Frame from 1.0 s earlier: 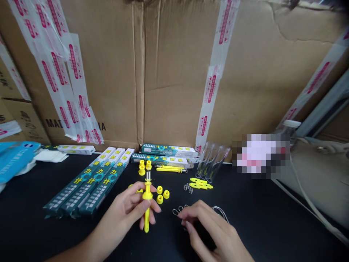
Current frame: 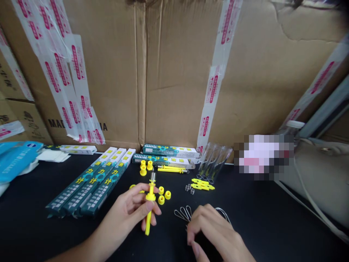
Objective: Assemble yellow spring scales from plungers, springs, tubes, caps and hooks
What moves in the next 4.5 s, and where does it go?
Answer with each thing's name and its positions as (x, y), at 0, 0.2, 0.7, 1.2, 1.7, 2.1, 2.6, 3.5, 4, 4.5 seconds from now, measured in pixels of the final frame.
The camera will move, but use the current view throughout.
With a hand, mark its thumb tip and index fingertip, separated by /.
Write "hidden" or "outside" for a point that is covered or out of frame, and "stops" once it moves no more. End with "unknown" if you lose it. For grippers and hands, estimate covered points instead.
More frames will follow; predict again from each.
yellow plunger with spring: (151, 203) (151, 203) (151, 204) (148, 203) (150, 200) (149, 198) (149, 200) (150, 201) (152, 204) (155, 210)
metal wire hook: (182, 216) (182, 216) (182, 216) (182, 216) (181, 213) (184, 228) (176, 232) (182, 231) (191, 248) (178, 245)
left hand: (161, 198)/(158, 193) (162, 199)/(158, 194) (163, 203)/(158, 195) (161, 197)/(156, 196) (161, 194)/(157, 191) (157, 190)/(153, 189) (159, 194)/(154, 192) (156, 196)/(155, 193) (159, 197)/(156, 196) (165, 208)/(162, 204)
right hand: (198, 237)/(191, 245) (199, 238)/(200, 256) (191, 232)/(181, 238) (194, 224)/(184, 226) (191, 219)/(183, 218) (192, 219)/(188, 228) (181, 238)/(174, 224) (189, 223)/(191, 228) (185, 228)/(194, 240) (179, 236)/(199, 253)

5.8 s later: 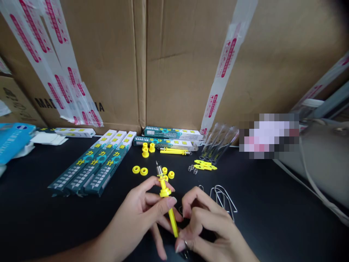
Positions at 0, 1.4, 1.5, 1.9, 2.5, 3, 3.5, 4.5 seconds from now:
yellow plunger with spring: (167, 200) (160, 189) (160, 188) (160, 190) (158, 187) (160, 194) (164, 200) (166, 201)
metal wire hook: (185, 250) (178, 222) (178, 221) (179, 216) (180, 214) (177, 223) (172, 232) (170, 237)
left hand: (181, 198)/(174, 193) (174, 183)/(163, 179) (174, 184)/(162, 179) (176, 185)/(162, 180) (172, 180)/(162, 176) (174, 188)/(162, 183) (177, 197)/(170, 192) (179, 197)/(171, 198)
right hand: (175, 235)/(186, 251) (172, 225)/(173, 226) (173, 225)/(172, 224) (172, 230)/(186, 240) (173, 224)/(184, 230) (185, 220)/(171, 224) (185, 233)/(174, 235) (178, 240)/(177, 249)

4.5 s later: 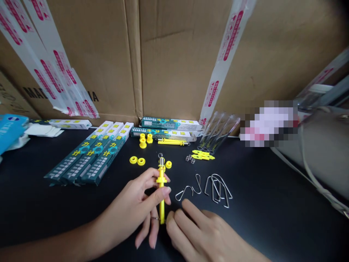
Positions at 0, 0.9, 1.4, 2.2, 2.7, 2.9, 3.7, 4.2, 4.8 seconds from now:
yellow plunger with spring: (162, 189) (163, 191) (161, 191) (159, 189) (157, 188) (157, 186) (159, 188) (158, 187) (156, 195)
metal wire hook: (165, 221) (167, 222) (162, 221) (176, 232) (176, 214) (176, 211) (183, 208) (174, 214) (170, 237)
left hand: (174, 185)/(167, 186) (177, 183)/(168, 191) (171, 182)/(167, 187) (167, 182)/(162, 183) (164, 175)/(159, 182) (165, 173)/(159, 175) (169, 177)/(160, 175) (166, 175)/(158, 171) (164, 175)/(161, 167)
right hand: (173, 224)/(172, 232) (189, 229)/(174, 226) (178, 224)/(176, 233) (175, 209)/(172, 209) (163, 223)/(166, 203) (161, 234)/(168, 201) (166, 216)/(163, 221) (174, 210)/(167, 230) (170, 241)/(163, 224)

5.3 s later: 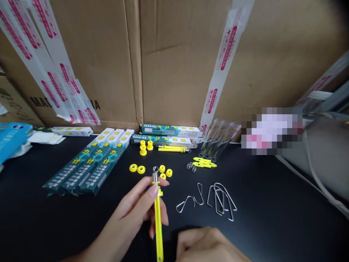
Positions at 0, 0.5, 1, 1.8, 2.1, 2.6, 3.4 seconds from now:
yellow plunger with spring: (158, 215) (159, 229) (163, 246) (158, 233) (152, 232) (148, 232) (159, 217)
flat yellow plastic tab: (204, 165) (204, 165) (204, 165) (204, 165) (204, 165) (202, 170) (187, 205)
left hand: (162, 182)/(167, 186) (174, 198)/(172, 215) (180, 219)/(181, 245) (180, 207)/(181, 209) (174, 199)/(172, 198) (168, 194)/(169, 199) (177, 208)/(171, 205)

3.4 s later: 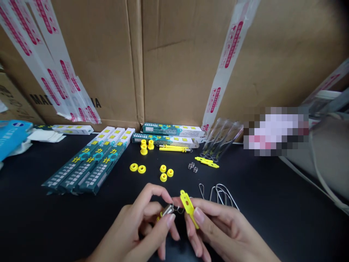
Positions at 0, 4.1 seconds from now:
yellow plunger with spring: (160, 219) (152, 219)
left hand: (178, 210)/(171, 206) (170, 209)/(167, 211)

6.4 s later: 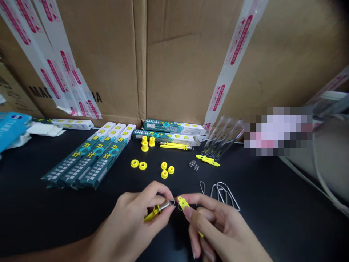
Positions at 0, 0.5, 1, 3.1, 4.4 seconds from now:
yellow plunger with spring: (152, 215) (152, 215) (153, 214) (159, 213) (159, 206)
flat yellow plastic tab: (187, 210) (186, 212) hidden hidden (173, 208)
left hand: (170, 204)/(170, 206) (171, 206)/(169, 209) (167, 205)/(167, 209) (161, 206)/(169, 212) (168, 190)/(153, 202)
right hand: (177, 201)/(174, 208) (181, 202)/(177, 215) unknown

